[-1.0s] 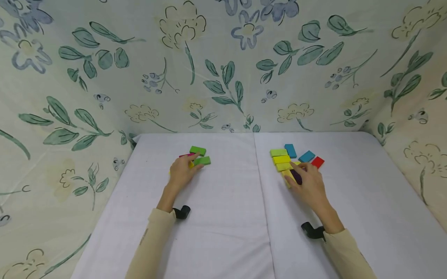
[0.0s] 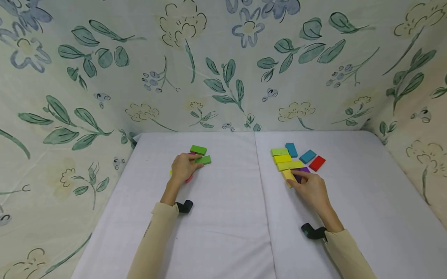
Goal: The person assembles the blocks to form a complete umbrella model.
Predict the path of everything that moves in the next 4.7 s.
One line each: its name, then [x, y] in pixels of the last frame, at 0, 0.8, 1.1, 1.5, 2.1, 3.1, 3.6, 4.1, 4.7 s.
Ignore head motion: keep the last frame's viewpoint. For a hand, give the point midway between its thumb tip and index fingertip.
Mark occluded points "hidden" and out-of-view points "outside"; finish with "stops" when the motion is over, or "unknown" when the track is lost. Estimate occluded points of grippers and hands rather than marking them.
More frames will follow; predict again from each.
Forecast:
green rectangular block: [203, 160] [204, 160] [205, 161] [206, 163] [210, 166] [221, 179] [223, 184] stops
short pale yellow block: [288, 176] [289, 176] [289, 176] [289, 175] [287, 174] [246, 166] [238, 166] stops
left hand: [206, 161] [206, 161] [207, 161] [209, 163] [213, 168] [224, 181] [226, 186] stops
right hand: [295, 178] [294, 177] [294, 177] [294, 177] [292, 176] [251, 168] [242, 168] stops

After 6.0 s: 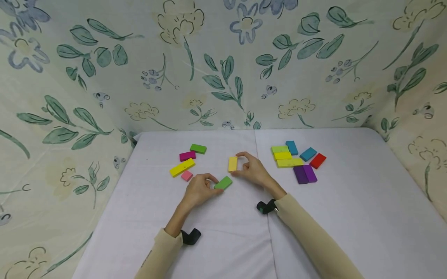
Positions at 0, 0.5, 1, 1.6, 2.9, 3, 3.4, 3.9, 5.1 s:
green rectangular block: [223, 184] [223, 184] [224, 183] [224, 183] [232, 181] stops
left hand: [223, 187] [216, 179] [212, 174] [193, 168] [184, 168] stops
right hand: [238, 164] [233, 178] [226, 184] [228, 184] [235, 183] [235, 182] [235, 181] [235, 177] [237, 162]

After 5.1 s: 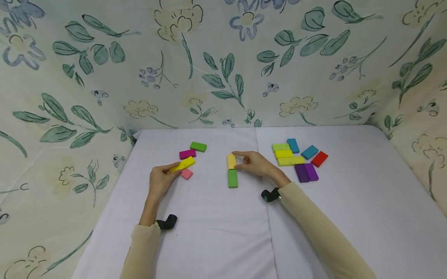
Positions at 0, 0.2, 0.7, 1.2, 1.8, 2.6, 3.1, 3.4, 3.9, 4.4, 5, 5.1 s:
dark purple block: [302, 173] [302, 173] [302, 173] [302, 173] [301, 173] [297, 174] [296, 178] [296, 178] [295, 179] [287, 181] [260, 189] [257, 190]
left hand: [183, 167] [183, 167] [184, 167] [188, 169] [189, 172] [194, 173] [212, 171] [222, 168] [233, 168] stops
right hand: [237, 161] [236, 161] [238, 160] [268, 166] [306, 174] [305, 177] [301, 177] [302, 179] [300, 181] [292, 183] [264, 191] [261, 192]

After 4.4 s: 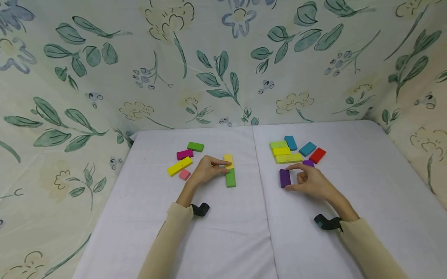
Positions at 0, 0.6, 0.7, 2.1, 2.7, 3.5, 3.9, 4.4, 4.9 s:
dark purple block: [285, 178] [258, 187] [255, 188] [232, 196] stops
right hand: [290, 180] [262, 189] [259, 190] [234, 198] [232, 199] [237, 193] [236, 192] [237, 192] [253, 184]

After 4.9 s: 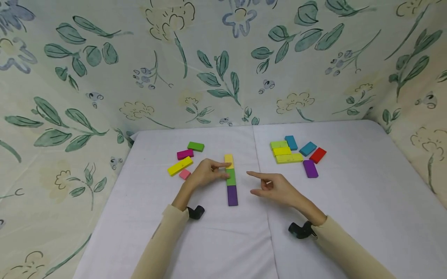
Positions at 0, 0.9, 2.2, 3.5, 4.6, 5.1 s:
long lime-yellow block: [289, 158] [289, 158] [289, 158] [287, 159] [259, 152] [243, 149]
left hand: [233, 171] [234, 180] [235, 185] stops
right hand: [253, 184] [317, 166] [308, 163] [297, 160] [265, 153] [249, 148]

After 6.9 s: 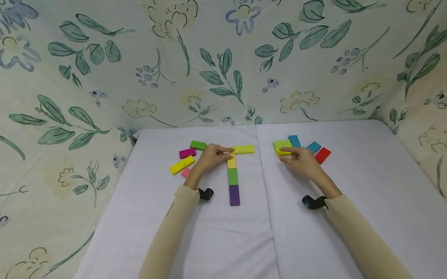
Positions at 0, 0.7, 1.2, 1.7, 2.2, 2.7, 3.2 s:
right hand: [285, 155] [302, 155] [318, 151] [321, 154] [312, 154] [296, 153] [263, 153]

